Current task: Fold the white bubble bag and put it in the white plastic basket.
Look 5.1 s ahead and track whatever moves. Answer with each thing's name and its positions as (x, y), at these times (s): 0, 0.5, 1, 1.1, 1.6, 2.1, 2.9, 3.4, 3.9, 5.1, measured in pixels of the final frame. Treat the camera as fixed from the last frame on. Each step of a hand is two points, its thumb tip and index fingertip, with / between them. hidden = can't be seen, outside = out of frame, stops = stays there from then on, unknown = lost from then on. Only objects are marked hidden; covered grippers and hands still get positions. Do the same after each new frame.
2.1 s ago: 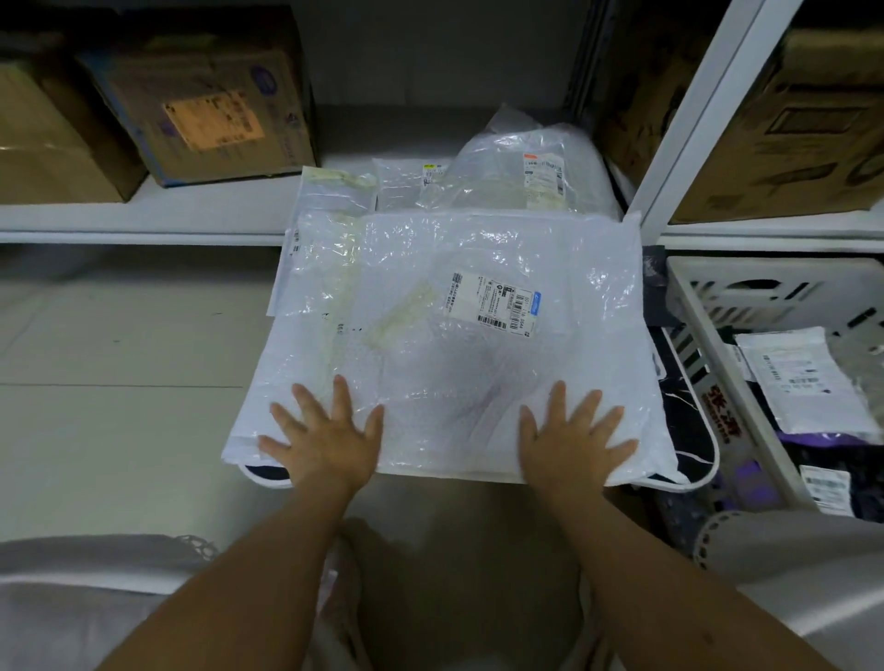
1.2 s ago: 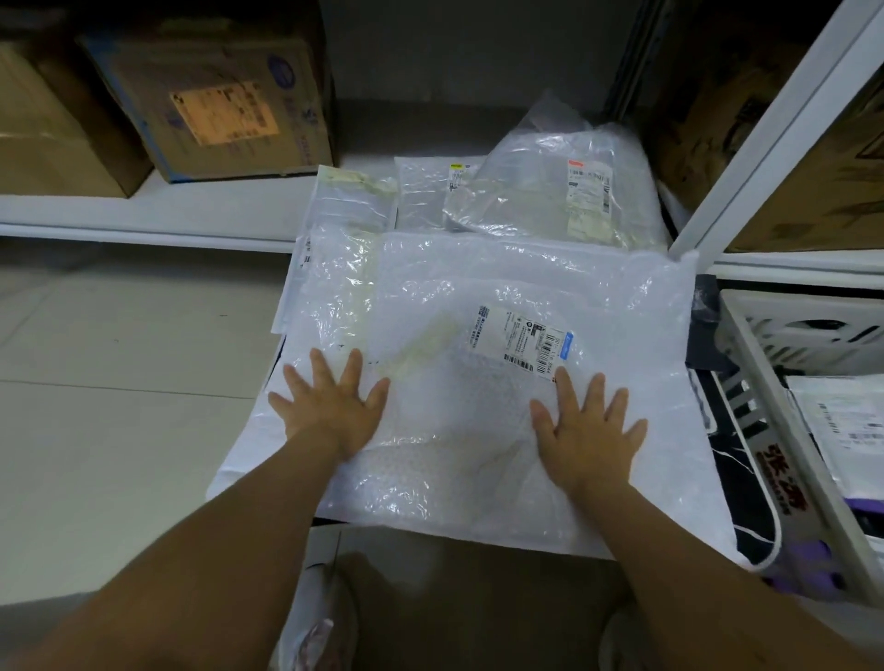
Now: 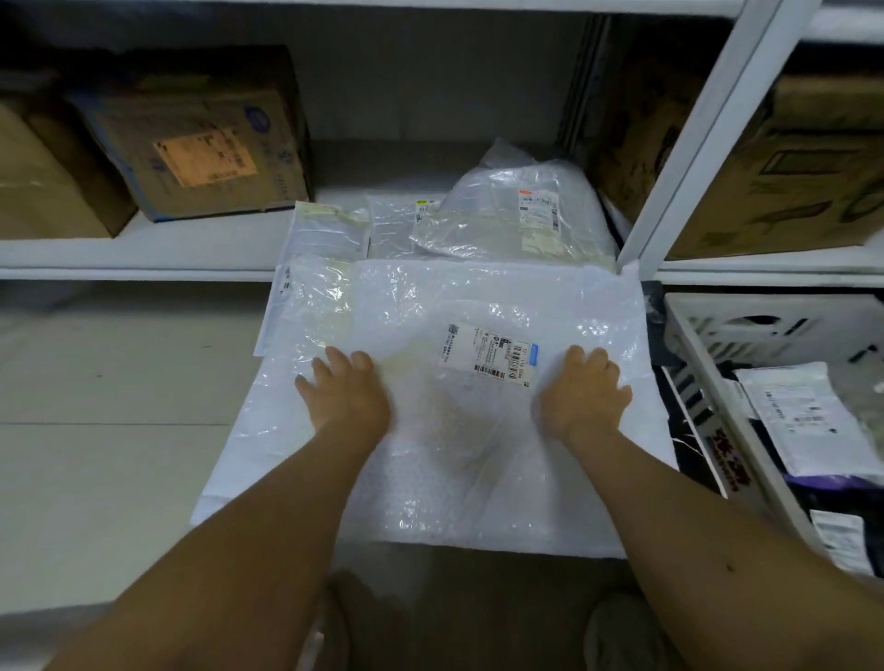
large white bubble bag with blue-marked label: (456, 401) (451, 413) (444, 421) (449, 423) (541, 424) outside outside outside (872, 497) (857, 485)
left hand: (360, 383)/(351, 351) (272, 430)/(227, 390) (254, 424)/(226, 409) (260, 415)/(237, 401) (326, 347)/(310, 319) (627, 255)/(630, 224) (815, 363)/(809, 339) (744, 374)/(726, 353) (771, 485)/(742, 410) (729, 468)/(713, 433)
right hand: (549, 389)/(570, 360) (621, 440)/(669, 425) (647, 421)/(666, 413) (656, 416)/(670, 411) (705, 371)/(706, 355) outside outside (819, 576)/(817, 559) (788, 464)/(812, 443) (743, 488)/(790, 483)

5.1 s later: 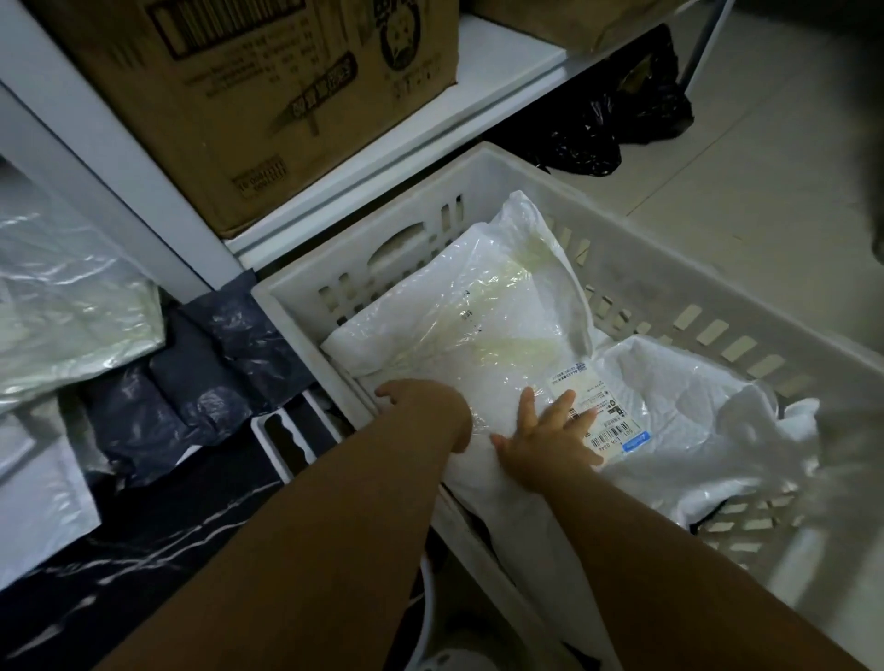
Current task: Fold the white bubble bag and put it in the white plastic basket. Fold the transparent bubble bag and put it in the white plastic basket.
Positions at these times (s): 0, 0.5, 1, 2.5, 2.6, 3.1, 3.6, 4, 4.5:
large white bubble bag with blue-marked label: (552, 394) (496, 361) stops
transparent bubble bag with orange-marked label: (62, 304) (62, 304) (62, 304) outside outside (74, 545) (120, 539) (145, 532) (163, 524)
left hand: (458, 437)/(436, 394) (414, 414)/(398, 373) outside outside outside outside outside outside outside
right hand: (494, 430)/(532, 386) (474, 382)/(505, 353) (21, 503)/(113, 437) outside outside outside outside outside outside

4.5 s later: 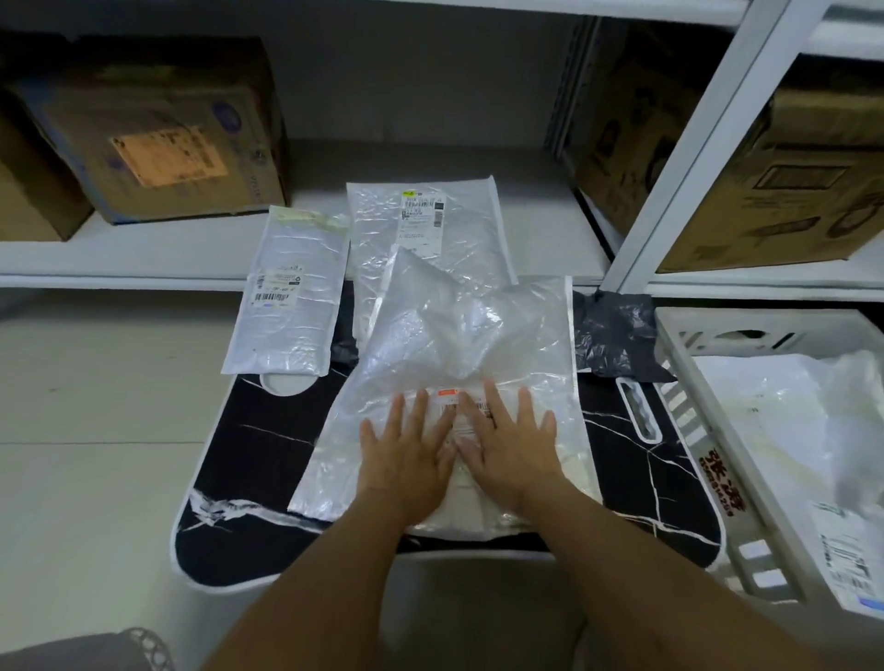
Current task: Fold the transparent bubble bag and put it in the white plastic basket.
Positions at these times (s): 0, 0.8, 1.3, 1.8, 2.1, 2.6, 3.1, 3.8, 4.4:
transparent bubble bag with orange-marked label: (456, 398) (454, 410) (465, 418) (465, 429) (462, 444) (459, 453) (460, 438) (460, 433) (458, 429)
left hand: (454, 443)/(449, 398) (464, 411)/(456, 364) (392, 320)/(364, 327) (340, 307)/(325, 320) (420, 321)/(389, 282) (458, 374)/(437, 334) (444, 407)/(428, 363) (432, 513)/(412, 462) (438, 468)/(432, 422)
right hand: (461, 435)/(466, 390) (463, 398)/(475, 360) (558, 333)/(575, 340) (592, 324)/(595, 332) (510, 334)/(536, 302) (462, 376)/(480, 342) (458, 406)/(483, 373) (449, 516)/(474, 470) (451, 469)/(460, 427)

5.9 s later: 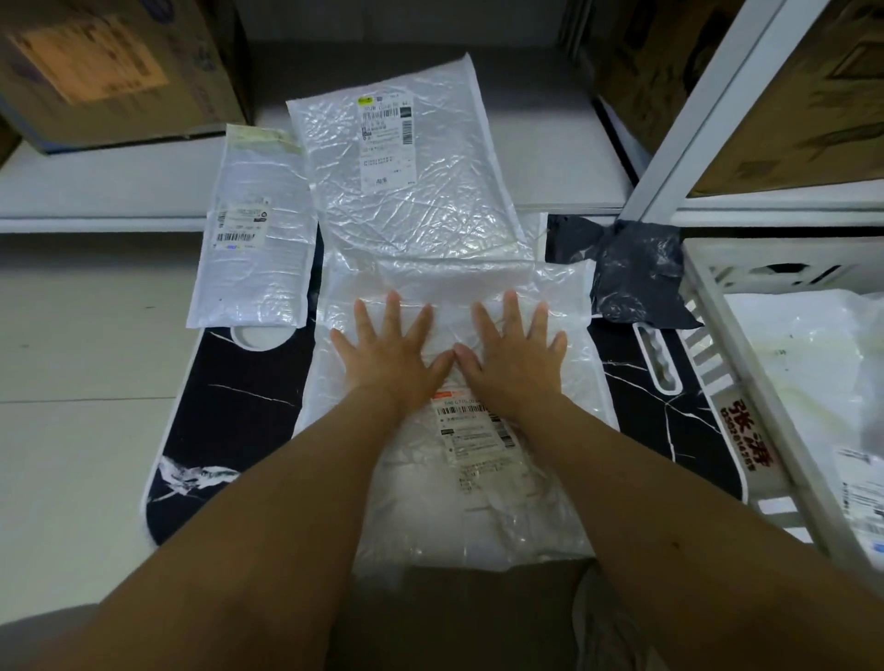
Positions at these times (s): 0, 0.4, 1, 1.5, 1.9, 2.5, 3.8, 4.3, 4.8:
transparent bubble bag with orange-marked label: (459, 408) (460, 403) (463, 421) (515, 387) (805, 306) outside (777, 416) (790, 411) (832, 395)
left hand: (455, 349)/(428, 298) (393, 356)/(386, 309) (334, 427)/(292, 407) (333, 369)/(322, 321) (622, 254)/(612, 241) (875, 262)/(867, 239) (712, 425)/(707, 366) (743, 379)/(736, 368) (843, 349)/(824, 335)
right hand: (458, 344)/(480, 301) (518, 338)/(517, 320) (615, 445)/(626, 433) (738, 398)/(734, 383) outside outside (727, 414)/(768, 379) (745, 421)/(778, 391) (876, 389)/(882, 361)

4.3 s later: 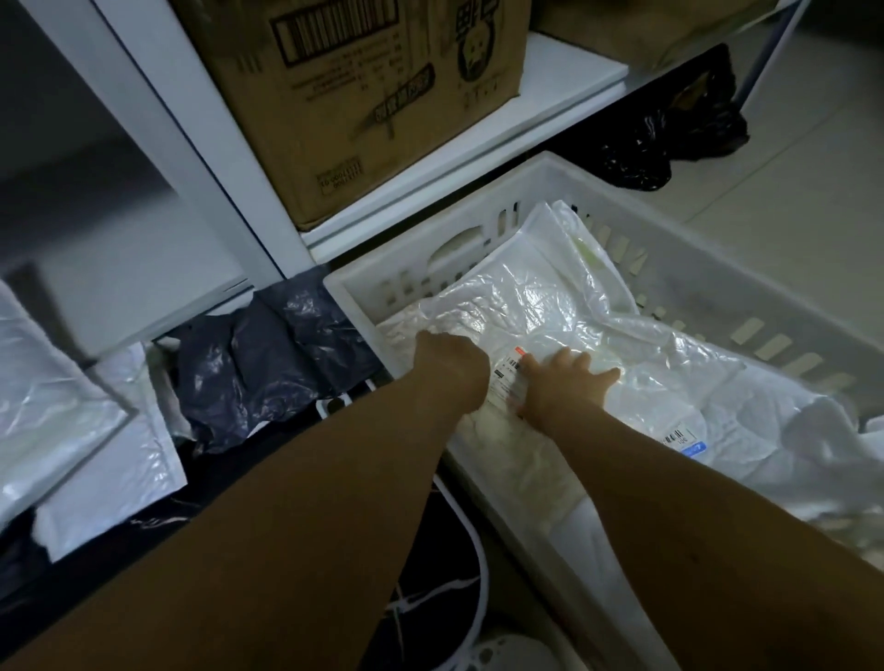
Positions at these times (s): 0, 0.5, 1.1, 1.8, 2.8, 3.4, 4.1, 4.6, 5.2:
transparent bubble bag with orange-marked label: (539, 374) (530, 351) stops
transparent bubble bag with yellow-marked label: (41, 408) (41, 408) (41, 408) (27, 388) (109, 571) (127, 585) (143, 575) (171, 575) (182, 573)
left hand: (470, 379)/(468, 364) (428, 374)/(424, 353) outside outside outside outside outside outside outside
right hand: (514, 404)/(529, 351) (523, 367)/(527, 321) (24, 589)/(53, 522) outside outside outside outside outside/(19, 600) outside/(22, 564)

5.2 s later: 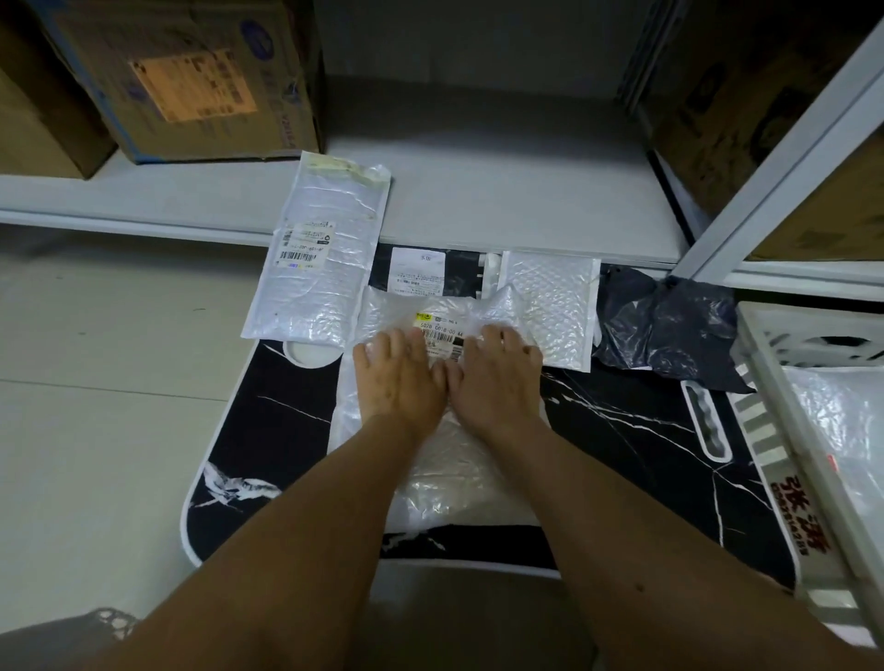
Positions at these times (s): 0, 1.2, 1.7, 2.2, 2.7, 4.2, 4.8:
transparent bubble bag with yellow-marked label: (442, 408) (449, 421) (450, 423) (444, 417) (440, 415) (441, 416) (436, 456)
left hand: (439, 351)/(416, 325) (453, 453)/(431, 399) (452, 517)/(444, 457) (452, 427)/(432, 417) (444, 379)/(419, 363) (354, 428)/(336, 396) (351, 473)/(347, 450)
right hand: (450, 352)/(472, 343) (462, 453)/(474, 415) (469, 530)/(477, 486) (465, 419)/(474, 415) (449, 366)/(456, 364) (538, 407)/(551, 383) (544, 464)/(549, 447)

